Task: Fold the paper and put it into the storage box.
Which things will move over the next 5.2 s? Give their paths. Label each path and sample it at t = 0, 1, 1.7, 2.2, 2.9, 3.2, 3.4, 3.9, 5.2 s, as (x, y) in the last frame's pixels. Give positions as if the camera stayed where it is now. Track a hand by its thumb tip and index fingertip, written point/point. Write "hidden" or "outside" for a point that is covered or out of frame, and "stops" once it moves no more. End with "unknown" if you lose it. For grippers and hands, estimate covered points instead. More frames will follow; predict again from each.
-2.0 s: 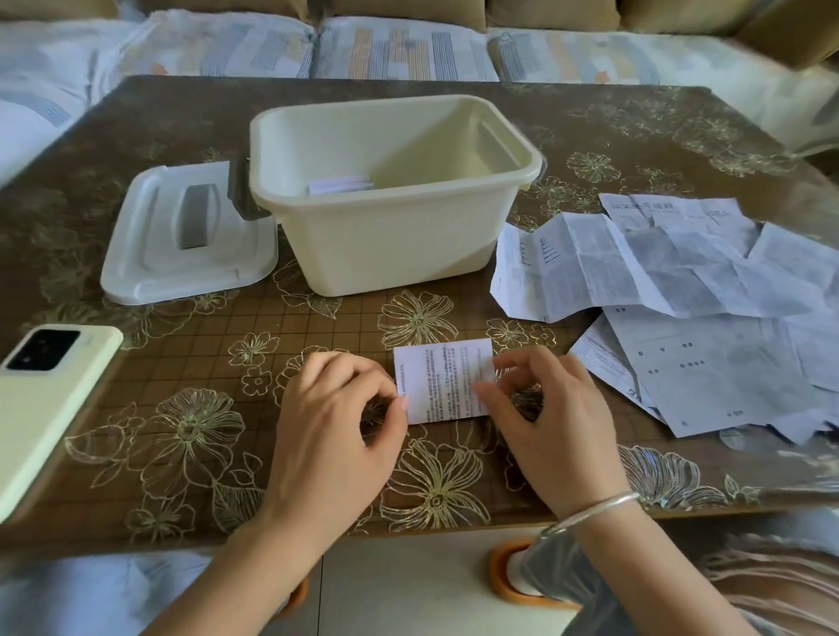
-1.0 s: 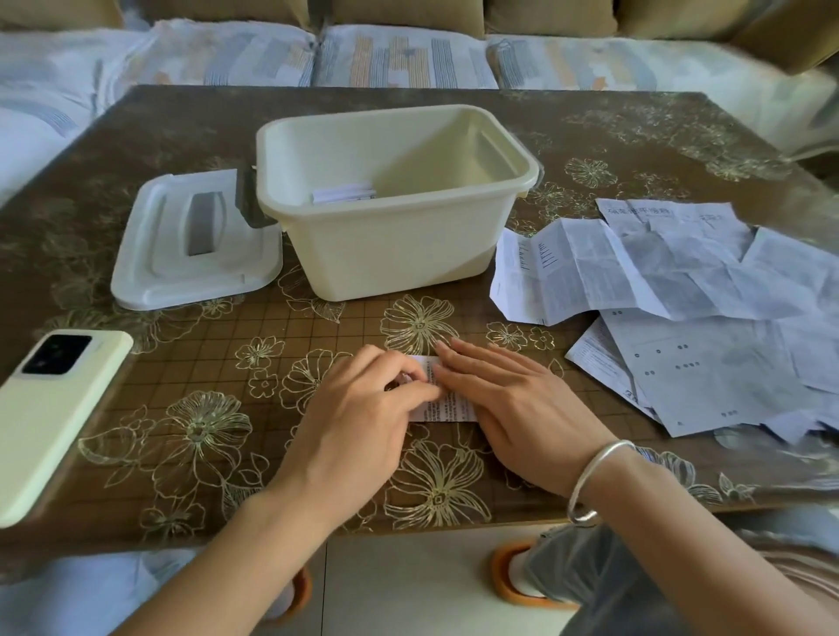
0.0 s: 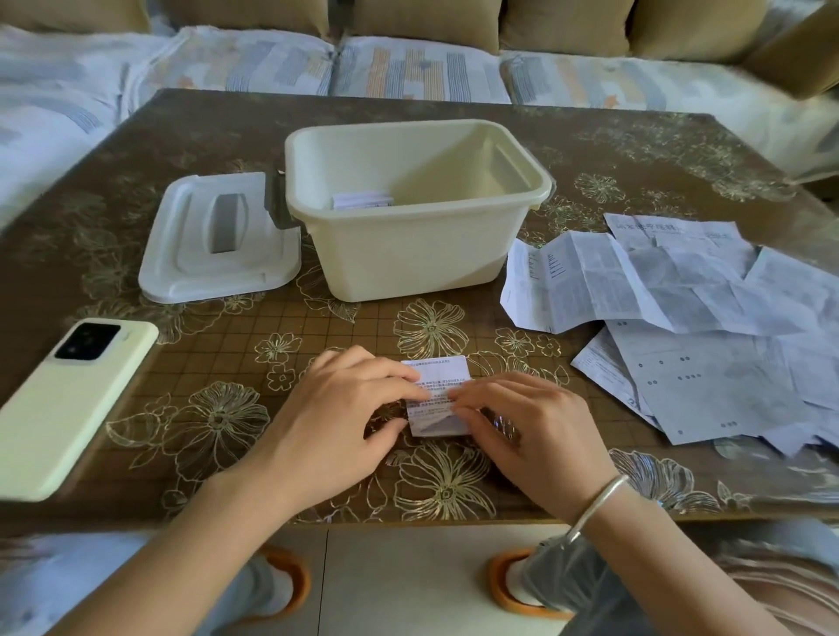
small white leaflet with bold print: (438, 396) (434, 389) (442, 392) (460, 137) (395, 257) (385, 218) (387, 219) (403, 200) (361, 247)
left hand: (406, 422)/(430, 388) (430, 384)/(398, 356) (457, 378)/(435, 359) (342, 111)/(349, 129) (349, 135)/(347, 178) (345, 134)/(341, 176) (360, 165)/(335, 208) (354, 236)/(334, 239) (338, 154)/(351, 192)
right hand: (462, 404)/(457, 402) (436, 384)/(442, 355) (424, 386)/(432, 342) (455, 144)/(460, 145) (388, 256)/(388, 267) (384, 225)/(371, 224) (381, 223)/(367, 228) (397, 203)/(392, 207) (342, 243)/(346, 222)

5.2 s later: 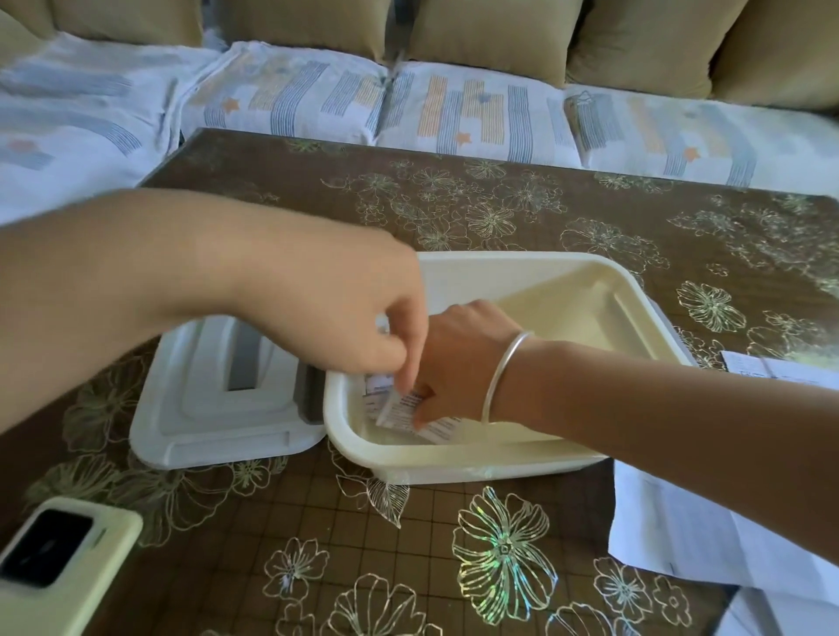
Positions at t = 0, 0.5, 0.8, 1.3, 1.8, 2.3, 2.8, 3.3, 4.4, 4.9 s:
small white leaflet with bold print: (417, 413) (406, 413) (408, 419) (415, 416) (434, 414) (438, 418) (411, 405) (404, 410) hidden hidden
left hand: (410, 349)/(421, 395) (355, 279)/(375, 318) (358, 281)/(386, 318) (392, 345)/(387, 365) (394, 365)/(392, 362) (396, 371)/(370, 377) (358, 262)/(392, 289) (362, 286)/(399, 317) outside outside
right hand: (393, 411)/(399, 369) (390, 407)/(434, 348) (391, 408)/(393, 365) (401, 404)/(413, 383) (429, 419)/(443, 408) (427, 403)/(422, 386) (394, 385)/(399, 361) (395, 420)/(388, 341) outside outside

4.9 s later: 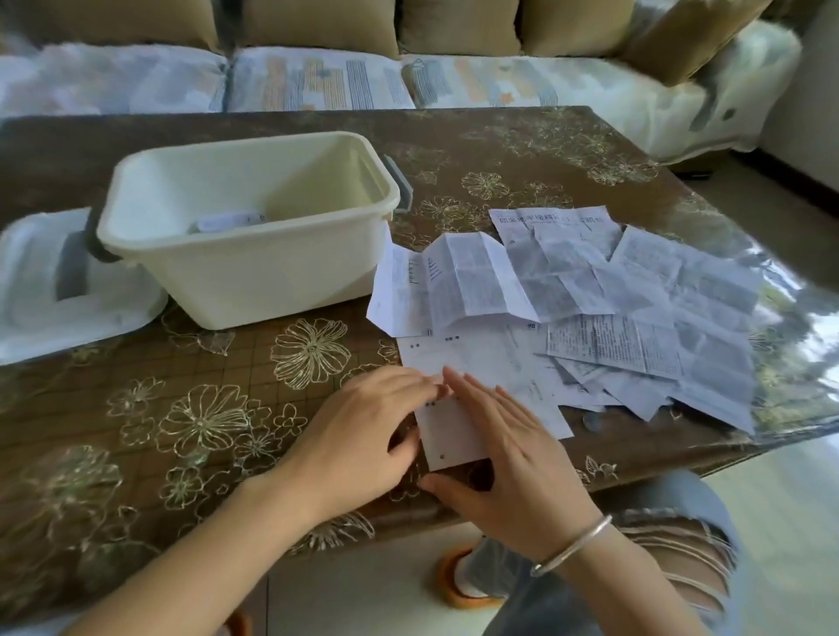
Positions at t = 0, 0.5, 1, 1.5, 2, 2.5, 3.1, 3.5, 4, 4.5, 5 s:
large white leaflet with black dots: (482, 391) (363, 420) (337, 411) (332, 391) (341, 388) (306, 268) (266, 141) (267, 161) (263, 186) (266, 223) (258, 206)
left hand: (419, 427)/(449, 381) (324, 465)/(337, 416) (323, 475)/(330, 418) (223, 361)/(296, 370) (330, 438)/(316, 354) (216, 251)/(217, 238) (158, 186)/(209, 230) (212, 209)/(254, 221) (231, 231)/(232, 253) (207, 208)/(200, 214) (181, 169)/(217, 188)
right hand: (418, 478)/(441, 367) (387, 489)/(382, 402) (361, 460)/(367, 417) (363, 408)/(376, 338) (361, 422)/(361, 344) (346, 274)/(355, 273) (296, 142)/(295, 149) (293, 137)/(286, 140) (288, 164)/(282, 169) (276, 208)/(270, 212) (291, 160)/(289, 174)

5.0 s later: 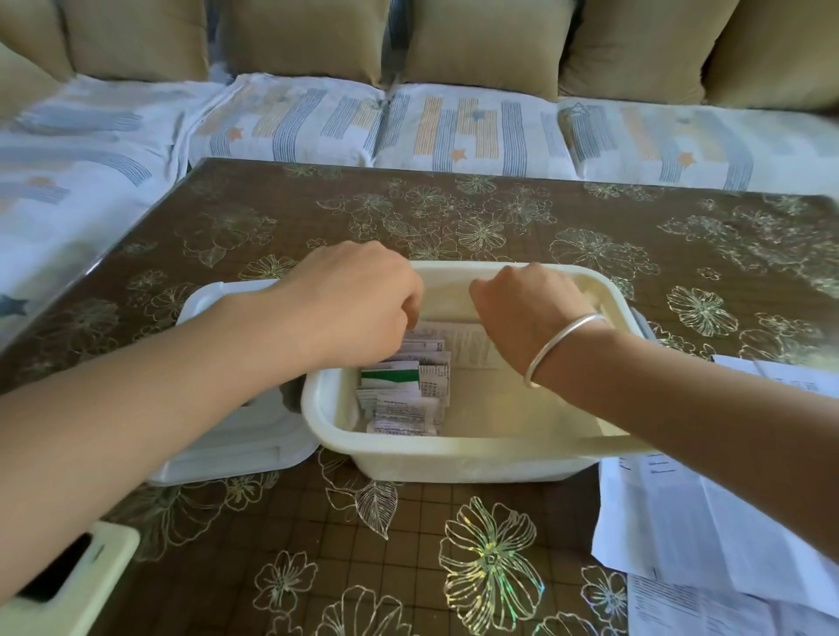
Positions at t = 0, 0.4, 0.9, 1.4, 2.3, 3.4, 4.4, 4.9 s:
white leaflet with two text columns: (684, 610) (684, 610) (684, 610) outside outside outside outside outside
left hand: (383, 301)/(415, 323) (483, 328)/(525, 360) outside outside outside outside outside outside
right hand: (503, 293)/(491, 302) (568, 315)/(543, 313) outside outside outside outside outside outside

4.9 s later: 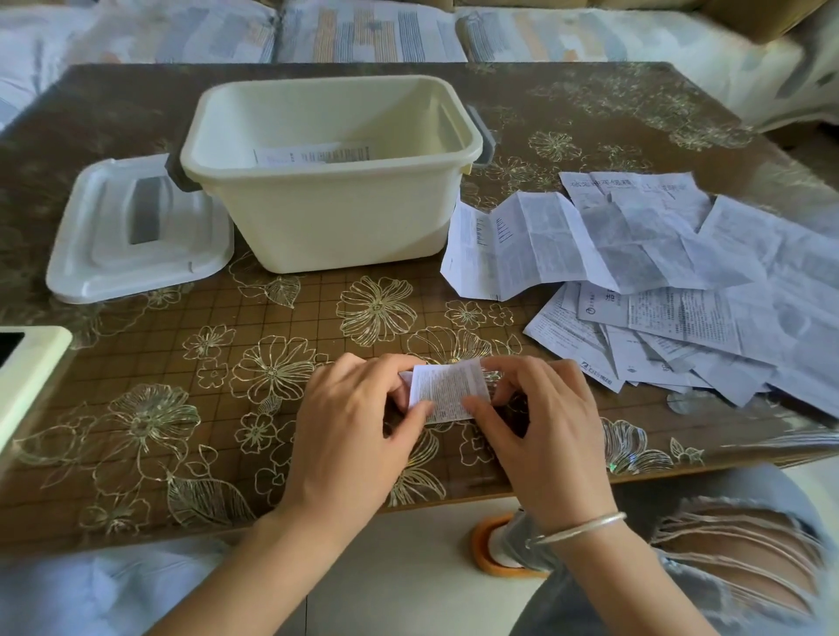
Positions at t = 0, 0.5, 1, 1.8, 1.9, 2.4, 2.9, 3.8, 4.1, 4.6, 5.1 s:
white leaflet with two text columns: (448, 391) (446, 393) (445, 388) (261, 17) (286, 98) (308, 174) (291, 227) hidden hidden hidden hidden
narrow white leaflet with fine print: (572, 338) (572, 338) (572, 338) (572, 338) (572, 338) (572, 338) (572, 338) (572, 338) (572, 338) (544, 336) (453, 364)
left hand: (426, 406)/(418, 366) (432, 406)/(423, 385) (441, 384)/(440, 344) (260, 3)/(269, 27) (233, 27)/(241, 52) (296, 145)/(293, 155) (297, 119)/(302, 131) (379, 115)/(388, 126) (507, 330)/(515, 329) (479, 381)/(502, 347) (437, 412)/(429, 409)
right hand: (464, 398)/(482, 365) (452, 393)/(445, 357) (442, 392)/(447, 367) (309, 58)/(308, 57) (320, 96)/(316, 90) (321, 171)/(327, 166) (301, 235)/(321, 227) (410, 105)/(439, 130) (568, 286)/(572, 307) (536, 378)/(516, 358) (471, 400)/(454, 385)

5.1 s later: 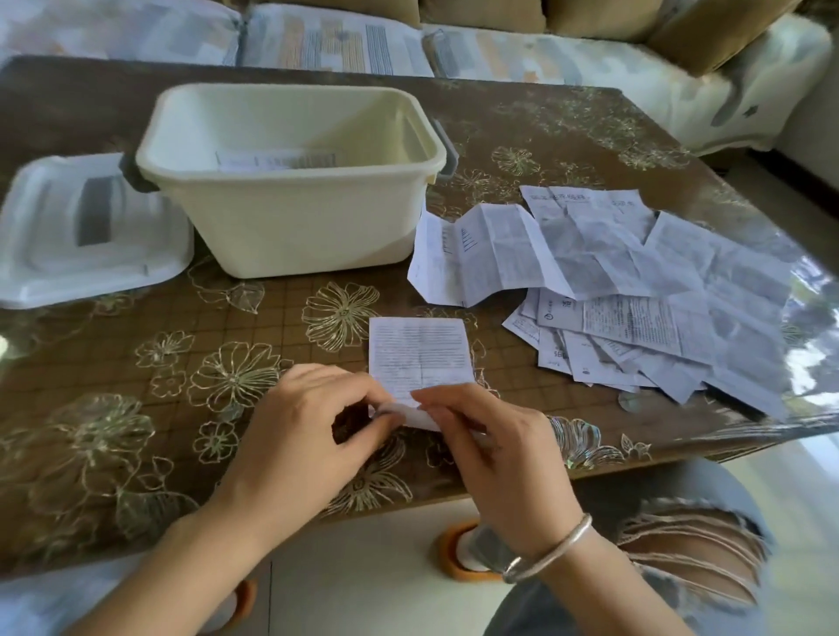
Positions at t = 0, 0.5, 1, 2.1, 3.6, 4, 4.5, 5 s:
narrow white leaflet with fine print: (419, 367) (404, 368) (404, 369) (386, 370) (414, 386) (417, 384) (418, 388) (397, 339)
left hand: (403, 414)/(395, 412) (366, 350)/(358, 362) (363, 355)/(353, 348) (315, 372)/(364, 344) (382, 404)/(376, 395) (388, 386)/(367, 386) (384, 388)/(398, 380) (384, 337)/(381, 327)
right hand: (437, 402)/(420, 388) (421, 352)/(446, 315) (417, 361)/(442, 317) (390, 392)/(390, 368) (439, 420)/(440, 403) (430, 396)/(443, 356) (413, 410)/(421, 390) (410, 314)/(405, 320)

